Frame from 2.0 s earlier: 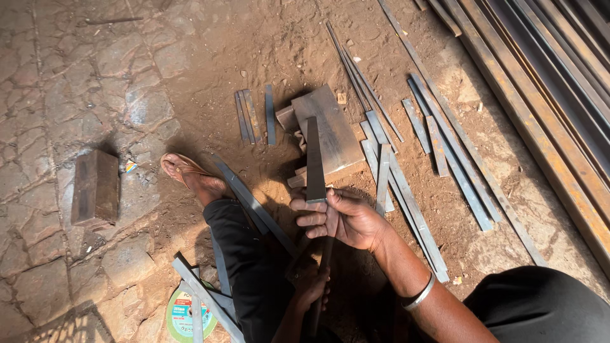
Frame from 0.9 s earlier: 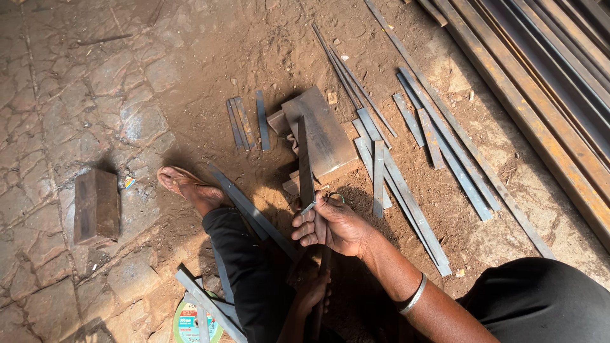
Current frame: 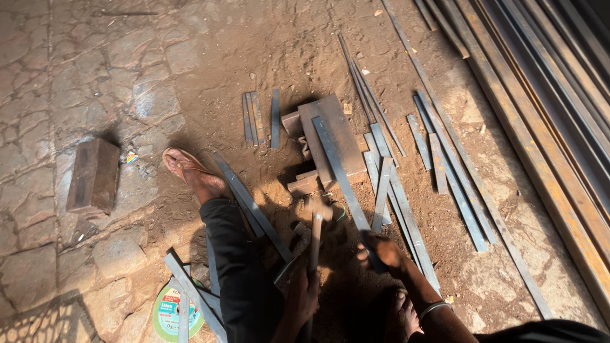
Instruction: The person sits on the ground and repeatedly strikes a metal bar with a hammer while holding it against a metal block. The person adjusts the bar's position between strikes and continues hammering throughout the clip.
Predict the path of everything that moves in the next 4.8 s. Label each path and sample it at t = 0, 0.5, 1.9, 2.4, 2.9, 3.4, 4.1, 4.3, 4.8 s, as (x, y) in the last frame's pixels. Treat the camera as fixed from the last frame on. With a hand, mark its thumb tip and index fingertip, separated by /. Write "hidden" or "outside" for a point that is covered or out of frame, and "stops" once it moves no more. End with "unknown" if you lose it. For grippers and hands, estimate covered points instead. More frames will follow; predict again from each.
flat grey metal bar: (344, 186) (353, 187) (326, 161) (343, 184) (350, 193) (343, 189) (318, 181) (317, 188) (228, 217)
hammer with wooden handle: (315, 250) (315, 143) (327, 268) (318, 243) (324, 137) (316, 242) (318, 265) (318, 271) (318, 300)
left hand: (319, 270)/(317, 274) (331, 164)/(317, 159) (338, 286)/(336, 295) (323, 262)/(316, 257) (330, 152)/(323, 153) (320, 265)/(318, 274) (327, 281)/(326, 290) (323, 276)/(322, 281) (279, 274)/(298, 257)
right hand: (372, 232)/(358, 245) (375, 241)/(368, 252) (342, 173)/(314, 187) (369, 234)/(358, 249) (374, 251)/(364, 270) (368, 260)/(347, 254) (351, 183)/(313, 201) (351, 190)/(328, 208) (294, 283)/(290, 260)

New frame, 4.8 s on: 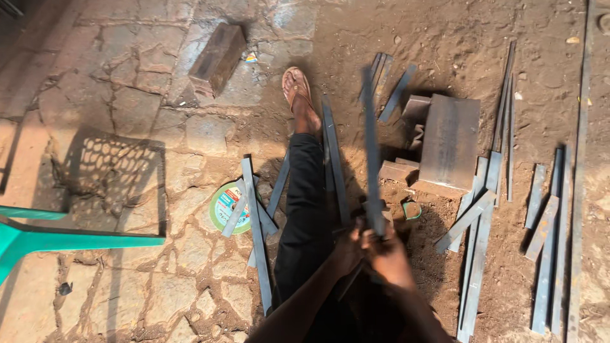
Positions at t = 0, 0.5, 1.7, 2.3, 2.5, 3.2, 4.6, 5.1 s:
flat grey metal bar: (372, 152) (222, 203) (230, 171) stops
flat grey metal bar: (335, 164) (335, 164) (335, 155) (417, 182) (440, 187) (455, 158) (441, 174) (438, 177)
hammer with wooden handle: (356, 267) (362, 248) (362, 248) (368, 248) (371, 248) (378, 248) (460, 157) (470, 129)
left hand: (358, 226)/(378, 223) (247, 238)/(246, 232) (350, 196)/(340, 187) (418, 227)/(421, 213) (429, 235)/(435, 228) (388, 255)/(373, 247) (449, 170)/(439, 181) (468, 157)/(463, 154)
right hand: (366, 241)/(371, 221) (339, 286)/(342, 252) (360, 267)/(363, 244) (434, 245)/(437, 242) (444, 233)/(438, 235) (485, 187)/(461, 176) (450, 241)/(434, 249) (447, 240)/(428, 253)

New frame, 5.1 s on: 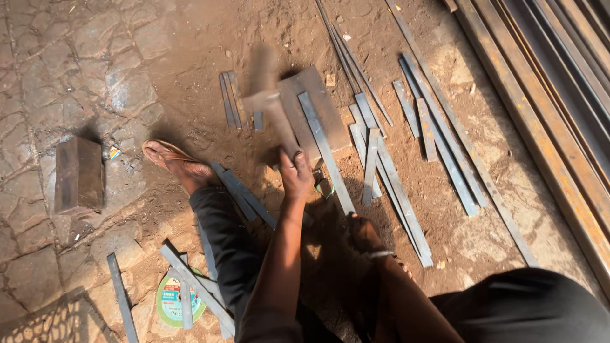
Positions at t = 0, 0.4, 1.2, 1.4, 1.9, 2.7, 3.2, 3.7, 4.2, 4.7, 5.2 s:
flat grey metal bar: (327, 155) (324, 152) (311, 143) (319, 147) (325, 158) (312, 149) (304, 148) (323, 153) (324, 154) (313, 147) (299, 159)
hammer with wooden handle: (283, 131) (293, 193) (312, 241) (311, 238) (265, 94) (305, 230) (305, 240) (294, 195) (295, 142) (303, 230) (305, 235)
left hand: (299, 155)/(300, 150) (297, 214)/(308, 227) (322, 253)/(322, 265) (321, 259)/(319, 264) (293, 166)/(289, 161) (309, 249)/(313, 262) (309, 246)/(312, 262) (304, 229)/(308, 231) (308, 165)/(306, 182) (319, 251)/(317, 260) (318, 257)/(315, 264)
right hand: (355, 212)/(350, 232) (334, 225)/(341, 218) (325, 168)/(310, 178) (330, 189)/(319, 201) (347, 223)/(342, 233) (330, 187)/(320, 199) (315, 161)/(307, 177) (345, 215)/(347, 225) (349, 210)/(350, 220) (330, 194)/(322, 210) (313, 186)/(305, 199)

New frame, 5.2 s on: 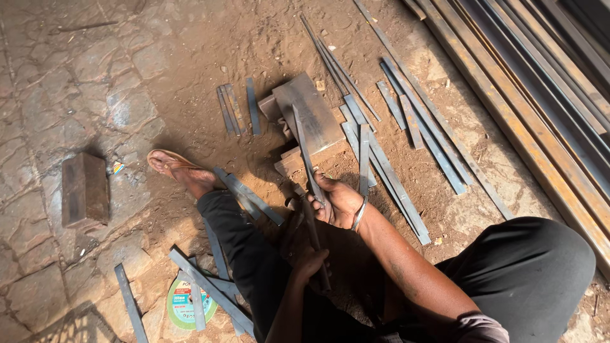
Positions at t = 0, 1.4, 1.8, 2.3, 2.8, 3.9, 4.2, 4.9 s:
flat grey metal bar: (305, 151) (252, 210) (295, 191) (326, 150) (318, 140) (309, 142) (310, 143) (314, 150)
hammer with wooden handle: (313, 232) (297, 210) (296, 217) (294, 224) (288, 225) (256, 130) (301, 150) (295, 136)
left hand: (327, 252)/(325, 260) (267, 198)/(275, 197) (266, 148)/(285, 145) (302, 229)/(290, 218) (295, 229)/(285, 227) (284, 165)/(289, 157) (296, 150)/(303, 161) (295, 136)/(300, 149)
right hand: (320, 174)/(313, 187) (308, 222)/(305, 228) (318, 222)/(306, 241) (344, 163)/(318, 176) (334, 166)/(306, 166) (339, 192)/(337, 203) (338, 194)/(339, 206) (340, 196)/(343, 209)

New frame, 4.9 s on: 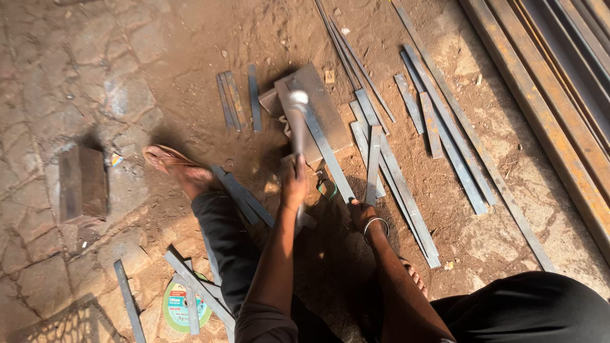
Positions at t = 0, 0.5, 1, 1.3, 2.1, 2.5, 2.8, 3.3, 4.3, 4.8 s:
flat grey metal bar: (325, 146) (321, 141) (323, 143) (322, 157) (325, 165) (312, 163) (311, 147) (310, 139) (317, 131) (306, 139)
hammer with wooden handle: (298, 143) (150, 220) (301, 185) (294, 216) (271, 134) (293, 230) (312, 244) (311, 239) (304, 159) (306, 232)
left hand: (296, 148)/(302, 159) (244, 171)/(250, 131) (303, 208)/(311, 224) (299, 255)/(311, 260) (292, 169)/(291, 172) (313, 260)/(311, 269) (324, 260)/(318, 268) (324, 262)/(319, 277) (300, 185)/(309, 198) (312, 251)/(318, 267)
right hand: (349, 201)/(352, 212) (351, 202)/(351, 221) (346, 212)/(353, 220) (347, 240)/(351, 225) (351, 232)/(357, 244) (330, 206)/(319, 217) (329, 170)/(317, 186) (331, 171)/(315, 187) (346, 196)/(342, 204) (328, 181)/(317, 201)

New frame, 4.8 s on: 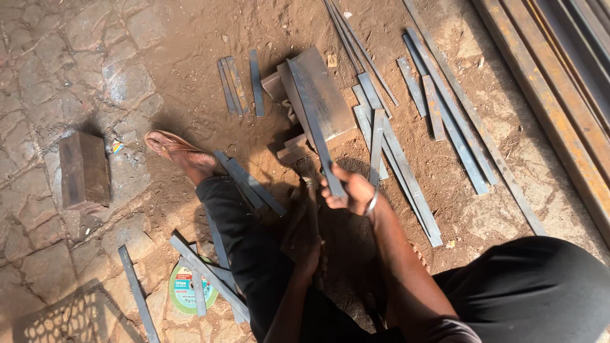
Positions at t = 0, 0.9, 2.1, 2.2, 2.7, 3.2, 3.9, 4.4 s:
flat grey metal bar: (314, 124) (322, 122) (320, 124) (317, 118) (311, 95) (321, 127) (303, 123) (305, 116)
hammer with wooden handle: (313, 217) (314, 217) (313, 227) (317, 225) (318, 215) (317, 219) (323, 230) (325, 247)
left hand: (320, 236)/(326, 251) (319, 230)/(318, 235) (318, 236)/(321, 245) (324, 237)/(325, 247) (327, 232)/(325, 243) (327, 230)/(315, 237) (330, 233)/(327, 245) (332, 234)/(329, 238)
right hand: (336, 165)/(325, 185) (347, 176)/(336, 187) (341, 170)/(325, 178) (339, 159)/(318, 164) (329, 126)/(319, 138) (364, 196)/(355, 199) (327, 150)/(299, 164) (323, 141)/(294, 158)

